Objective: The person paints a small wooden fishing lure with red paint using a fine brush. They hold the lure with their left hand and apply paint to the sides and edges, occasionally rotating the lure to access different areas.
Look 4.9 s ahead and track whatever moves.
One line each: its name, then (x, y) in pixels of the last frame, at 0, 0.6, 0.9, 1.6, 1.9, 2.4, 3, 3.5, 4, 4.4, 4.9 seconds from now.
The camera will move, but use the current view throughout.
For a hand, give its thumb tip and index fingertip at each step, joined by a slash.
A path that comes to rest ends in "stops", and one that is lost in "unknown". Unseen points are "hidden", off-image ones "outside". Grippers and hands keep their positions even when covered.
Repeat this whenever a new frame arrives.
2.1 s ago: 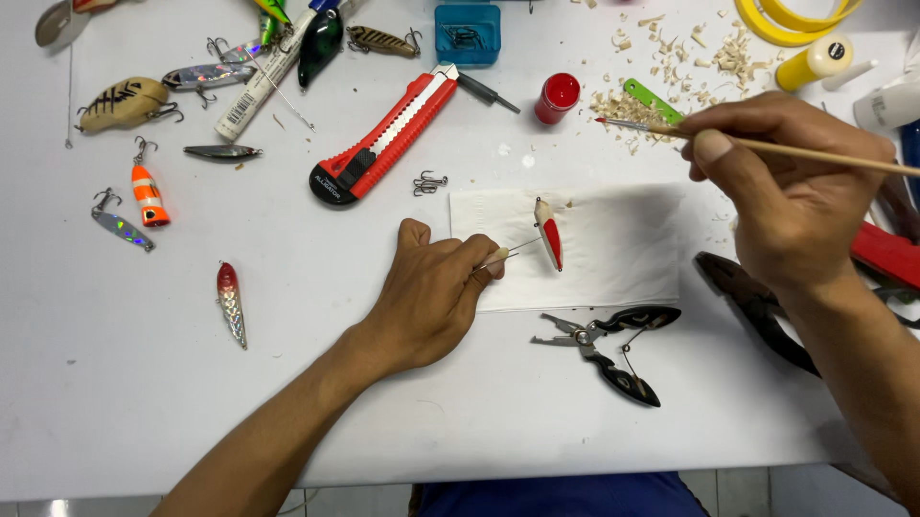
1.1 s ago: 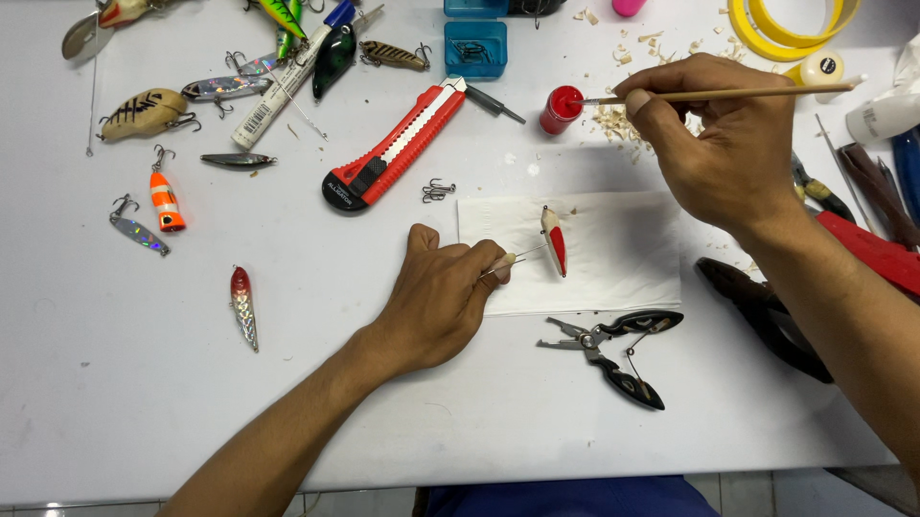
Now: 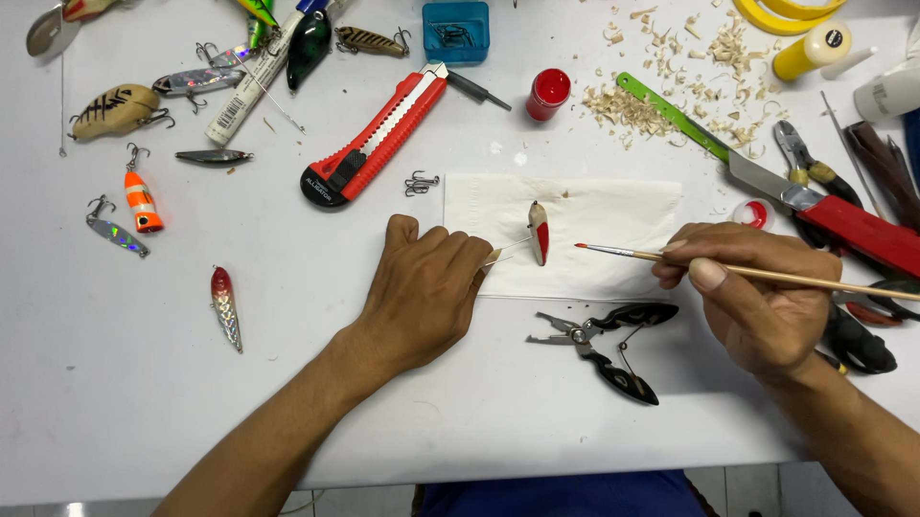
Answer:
fine wooden-handled paintbrush: (755, 273) (732, 272) (735, 278) (753, 258) (737, 270) (713, 274) (707, 278) (707, 281) (706, 281) (711, 284) (712, 287)
left hand: (477, 255)/(477, 266) (440, 243)/(471, 249) (441, 254)/(484, 241) (452, 262)/(483, 263) (485, 256)/(489, 259) (456, 255)/(486, 259) stops
right hand: (697, 267)/(677, 248) (677, 267)/(660, 251) (693, 276)/(672, 256) (707, 253)/(680, 242) (683, 267)/(660, 253) (660, 261)/(642, 253) (650, 262)/(634, 252) (645, 266)/(633, 258) (650, 263)/(632, 256) (651, 269)/(637, 258) (652, 271)/(637, 263)

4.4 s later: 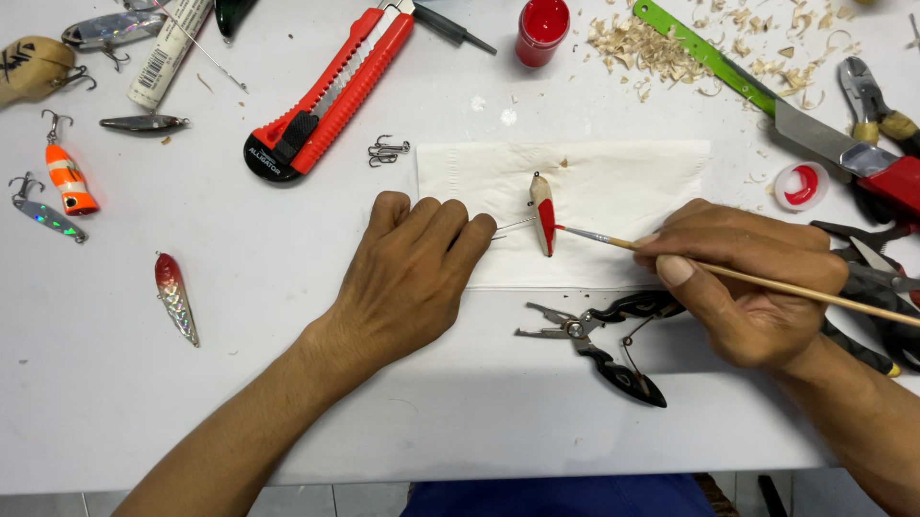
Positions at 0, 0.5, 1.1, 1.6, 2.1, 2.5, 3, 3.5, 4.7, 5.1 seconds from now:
fine wooden-handled paintbrush: (739, 276) (740, 279) (738, 276) (740, 277) (739, 277) (738, 278) (738, 278) (736, 278) (734, 290) (731, 298)
right hand: (664, 255)/(647, 240) (665, 258)/(647, 246) (663, 255)/(643, 243) (664, 256)/(647, 245) (661, 256)/(645, 248) (663, 258)/(646, 249) (661, 256)/(645, 248) (660, 256)/(644, 248) (669, 271)/(652, 255) (656, 268)/(641, 261)

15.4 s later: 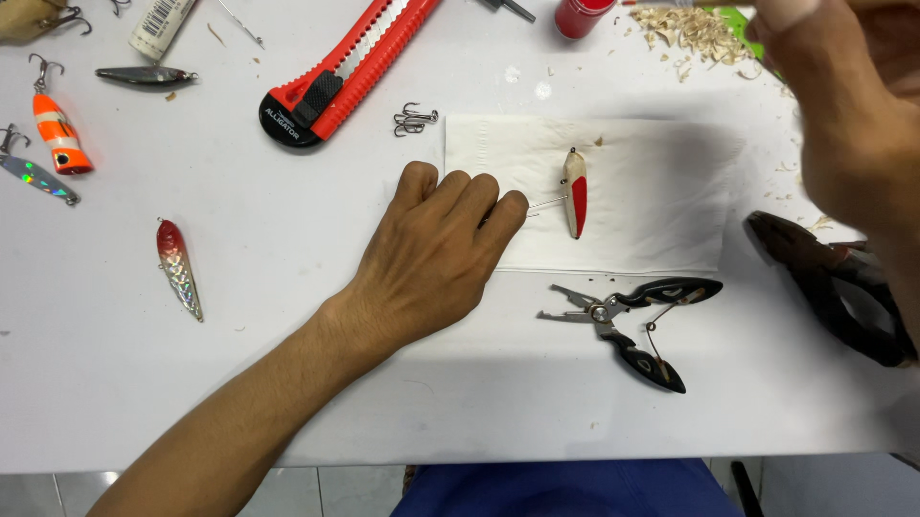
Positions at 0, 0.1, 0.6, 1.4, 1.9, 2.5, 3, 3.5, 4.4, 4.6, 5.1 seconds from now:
fine wooden-handled paintbrush: (726, 3) (817, 127) (765, 306) (761, 312) stops
right hand: outside/(764, 35) (831, 127)/(778, 116) (706, 274)/(688, 260) (685, 272)/(674, 262) stops

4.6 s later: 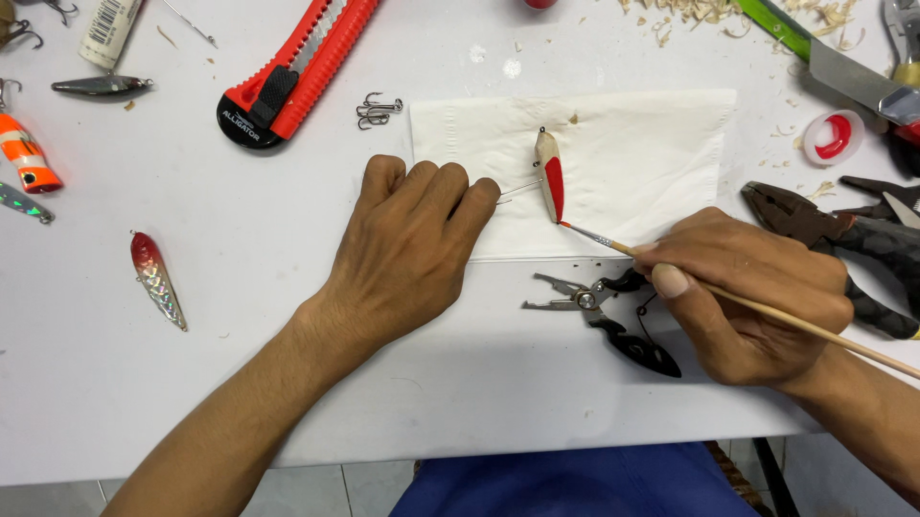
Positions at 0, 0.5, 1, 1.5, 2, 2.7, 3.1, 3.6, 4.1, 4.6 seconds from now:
fine wooden-handled paintbrush: (745, 302) (746, 298) (748, 295) (769, 274) (751, 282) (739, 278) (738, 274) stops
right hand: (663, 266)/(648, 255) (666, 261)/(650, 253) (664, 254)/(651, 241) (720, 252)/(693, 221) (675, 243)/(664, 225) (662, 238)/(652, 226) (661, 232)/(652, 220) (660, 232)/(653, 217) stops

